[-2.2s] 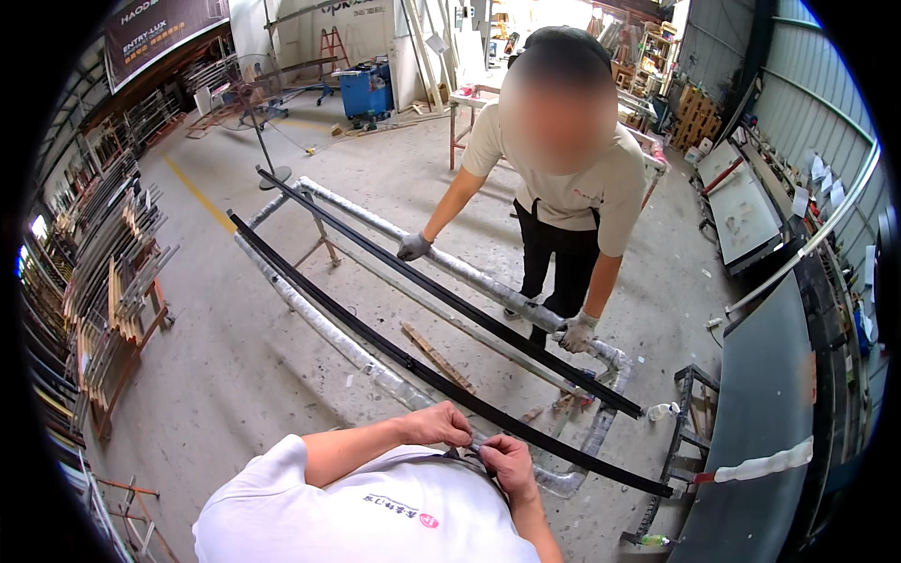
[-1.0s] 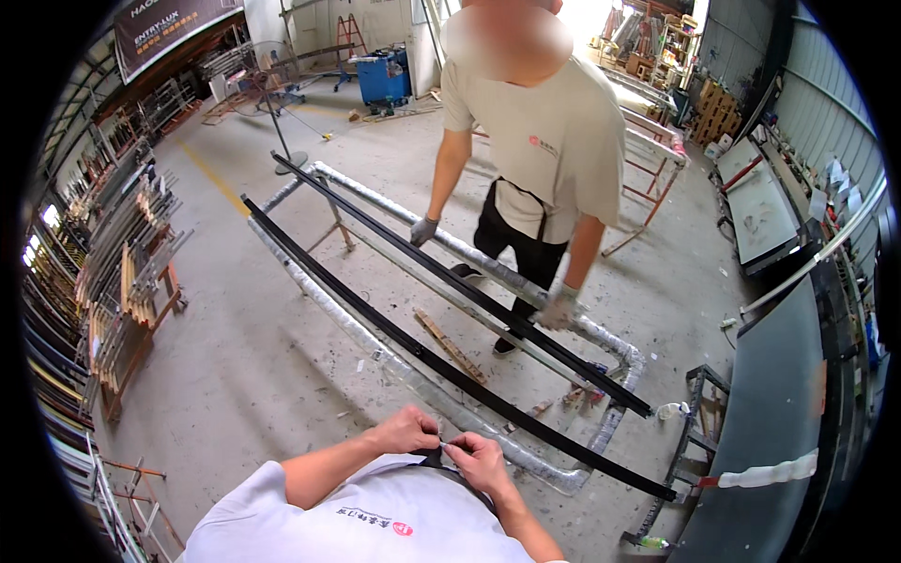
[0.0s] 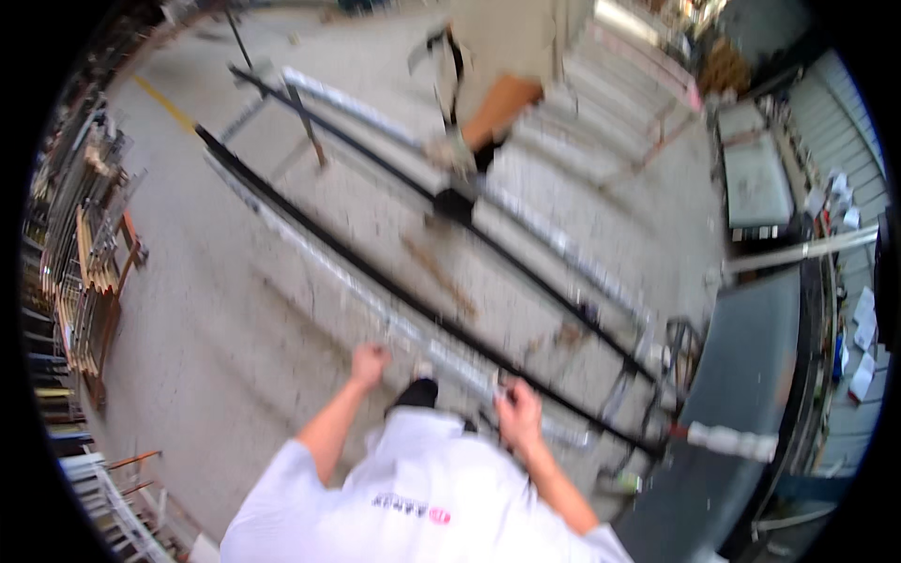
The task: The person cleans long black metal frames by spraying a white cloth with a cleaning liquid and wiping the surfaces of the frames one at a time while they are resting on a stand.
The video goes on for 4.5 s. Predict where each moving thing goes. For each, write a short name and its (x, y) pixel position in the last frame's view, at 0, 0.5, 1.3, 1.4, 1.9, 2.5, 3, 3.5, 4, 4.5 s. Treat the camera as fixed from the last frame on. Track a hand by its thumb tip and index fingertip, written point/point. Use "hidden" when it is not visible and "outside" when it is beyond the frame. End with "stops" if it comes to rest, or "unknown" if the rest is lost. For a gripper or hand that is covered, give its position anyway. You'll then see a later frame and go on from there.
long black metal frame: (429, 315) (429, 315) (435, 333) (432, 334) (427, 335) (425, 332) (437, 323) stops
small white touch-up pen: (504, 393) (501, 380) (506, 380) (558, 408) (554, 406) (547, 407) (533, 397) hidden hidden hidden
small black pen cap: (416, 357) (364, 333) (412, 287) (411, 289) (408, 291) (407, 291) (417, 278) hidden hidden hidden
left hand: (388, 357)/(385, 357) (370, 333)/(367, 338) (414, 291)/(411, 288) (412, 292)/(409, 291) (407, 295)/(403, 298) (408, 292)/(403, 294) (419, 290)/(424, 284) (481, 332)/(474, 338) stops
right hand: (499, 397)/(504, 390) (497, 381)/(500, 379) (509, 387)/(514, 386) (550, 407)/(553, 409) (544, 405)/(545, 408) (544, 408)/(546, 411) (536, 400)/(537, 399) (577, 417)/(577, 415) (547, 396)/(544, 396) (626, 445)/(626, 443)

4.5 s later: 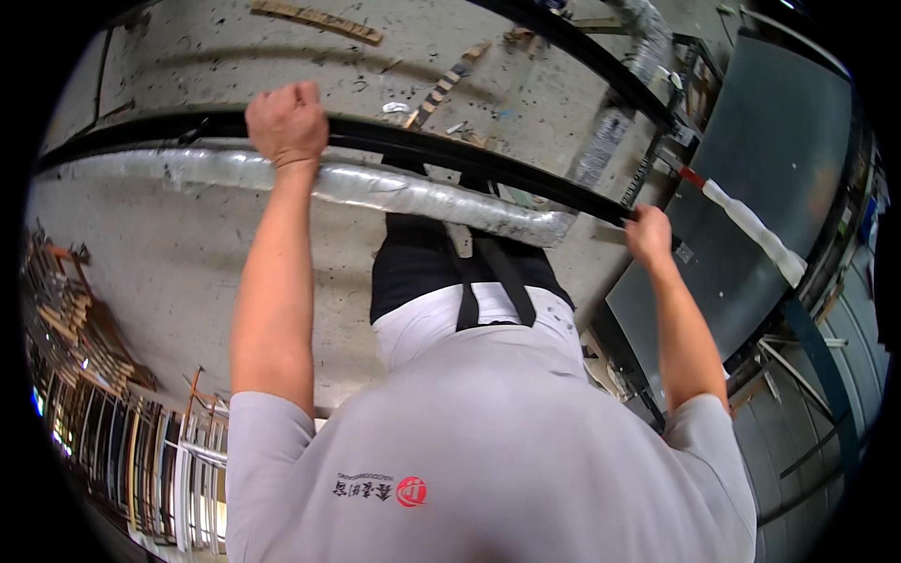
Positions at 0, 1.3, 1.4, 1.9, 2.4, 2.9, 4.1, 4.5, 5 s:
long black metal frame: (201, 124) (236, 122) (236, 121) (229, 124) (219, 124) (221, 121) (238, 126) (227, 125) (225, 122)
small white touch-up pen: hidden (538, 186) (580, 205) hidden hidden hidden (666, 259) hidden hidden
left hand: (303, 82)/(301, 96) (276, 90)/(269, 98) (270, 92)/(265, 100) (259, 94)/(254, 104) (267, 94)/(263, 104) (283, 91)/(278, 105) (269, 85)/(261, 96) (261, 82)/(252, 96) (254, 83)/(244, 98)
right hand: (619, 221)/(620, 215) (550, 198)/(554, 196) (589, 213)/(591, 212) (668, 247)/(668, 248) (669, 238)/(669, 243) (655, 235)/(654, 238) (664, 259)/(662, 261) (662, 249)/(661, 248) (667, 247)/(663, 245)

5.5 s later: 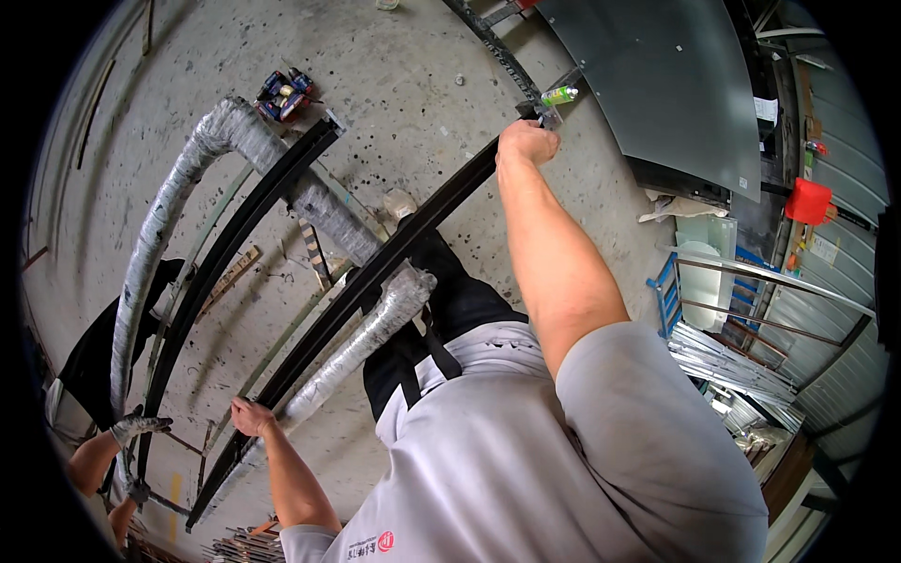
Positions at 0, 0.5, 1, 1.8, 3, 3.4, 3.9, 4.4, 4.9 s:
small white touch-up pen: hidden (550, 136) (552, 145) (552, 129) (401, 247) (426, 220) (328, 318) (267, 388) (234, 415)
left hand: (232, 397)/(241, 401) (234, 398)/(242, 401) (232, 398)/(241, 403) (231, 398)/(240, 401) (242, 393)/(248, 395) (242, 391)/(251, 393) (236, 400)/(243, 393) (380, 406)/(391, 401) (445, 410)/(451, 403)
right hand: (530, 127)/(533, 135) (551, 138)/(547, 142) (544, 125)/(546, 128) (551, 131)/(554, 125) (409, 248)/(413, 242) (425, 227)/(427, 219) (330, 327)/(328, 317) (269, 388)/(266, 383) (237, 415)/(234, 411)

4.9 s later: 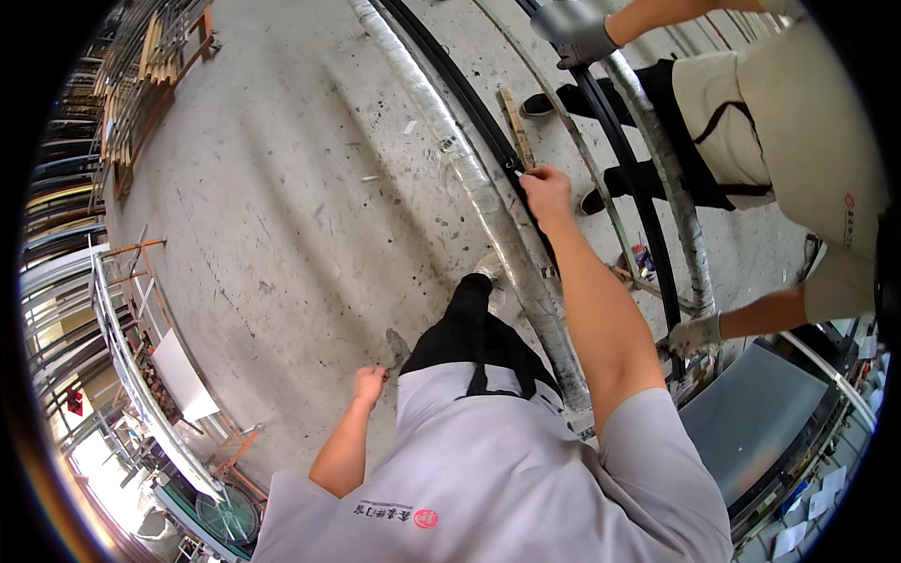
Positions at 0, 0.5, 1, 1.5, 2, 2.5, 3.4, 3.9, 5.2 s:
long black metal frame: (507, 158) (507, 158) (507, 158) (507, 158) (507, 158) (507, 158) outside (372, 2) outside
small white touch-up pen: (521, 175) (517, 154) (456, 75) (409, 24) outside outside hidden hidden outside
left hand: (380, 372)/(384, 378) (357, 319)/(359, 327) (296, 231)/(300, 240) (285, 214)/(289, 223) (253, 157)/(257, 166) (251, 122)/(256, 127) outside outside outside
right hand: (521, 179)/(524, 179) (523, 158)/(528, 158) (512, 172)/(514, 175) (459, 92)/(463, 91) outside outside outside outside outside

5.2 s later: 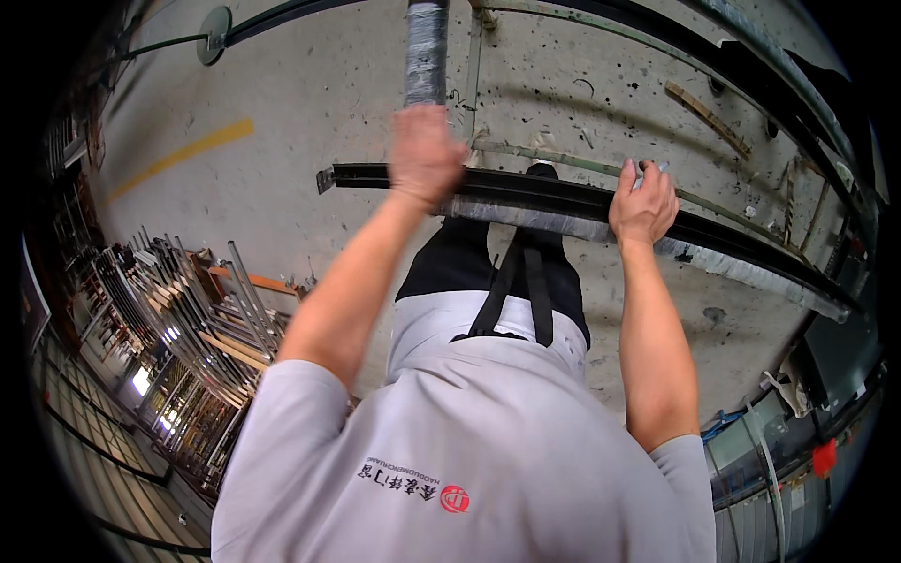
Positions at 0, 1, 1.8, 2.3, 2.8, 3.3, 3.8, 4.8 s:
long black metal frame: (684, 228) (704, 237) (703, 224) (683, 228) (696, 218) (677, 187) (690, 211) (677, 204)
small white touch-up pen: (649, 172) hidden hidden hidden hidden (630, 219) (716, 194) (529, 114)
left hand: (456, 140)/(446, 110) (383, 132)/(371, 111) (358, 164)/(351, 154) (347, 181)/(341, 170) (308, 150)/(306, 143) (335, 154)/(335, 152) (355, 152)/(360, 148) (358, 152)/(363, 149)
right hand: (629, 163)/(644, 164) (631, 165)/(640, 170) (665, 208)/(673, 197) (646, 198)/(641, 208) (647, 199)/(654, 196) (634, 206)/(640, 209) (688, 174)/(717, 179) (475, 121)/(539, 102)

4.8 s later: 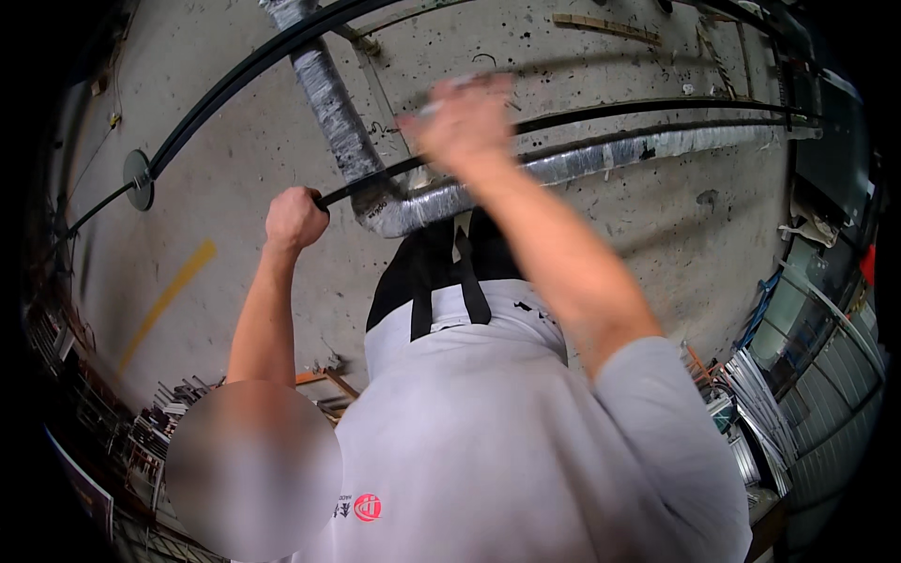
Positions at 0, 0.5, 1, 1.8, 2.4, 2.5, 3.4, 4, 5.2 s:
long black metal frame: (619, 108) (627, 109) (611, 111) (606, 114) stops
small white touch-up pen: (448, 96) (568, 72) (420, 96) (489, 90) (538, 90) (537, 90) hidden hidden hidden
left hand: (314, 206)/(318, 202) (317, 207)/(321, 202) (316, 207)/(320, 203) (376, 124)/(327, 118) (349, 130)/(304, 127) (326, 144)/(284, 144) (352, 129)/(309, 132) (340, 132)/(308, 142) (313, 154)/(279, 156)
right hand: (403, 125)/(452, 82) (517, 75)/(564, 66) (375, 125)/(429, 82) (517, 104)/(541, 106) (518, 101)/(541, 102) (517, 102)/(541, 103) (526, 100)/(547, 102) (520, 101)/(541, 100) (528, 98)/(547, 97)

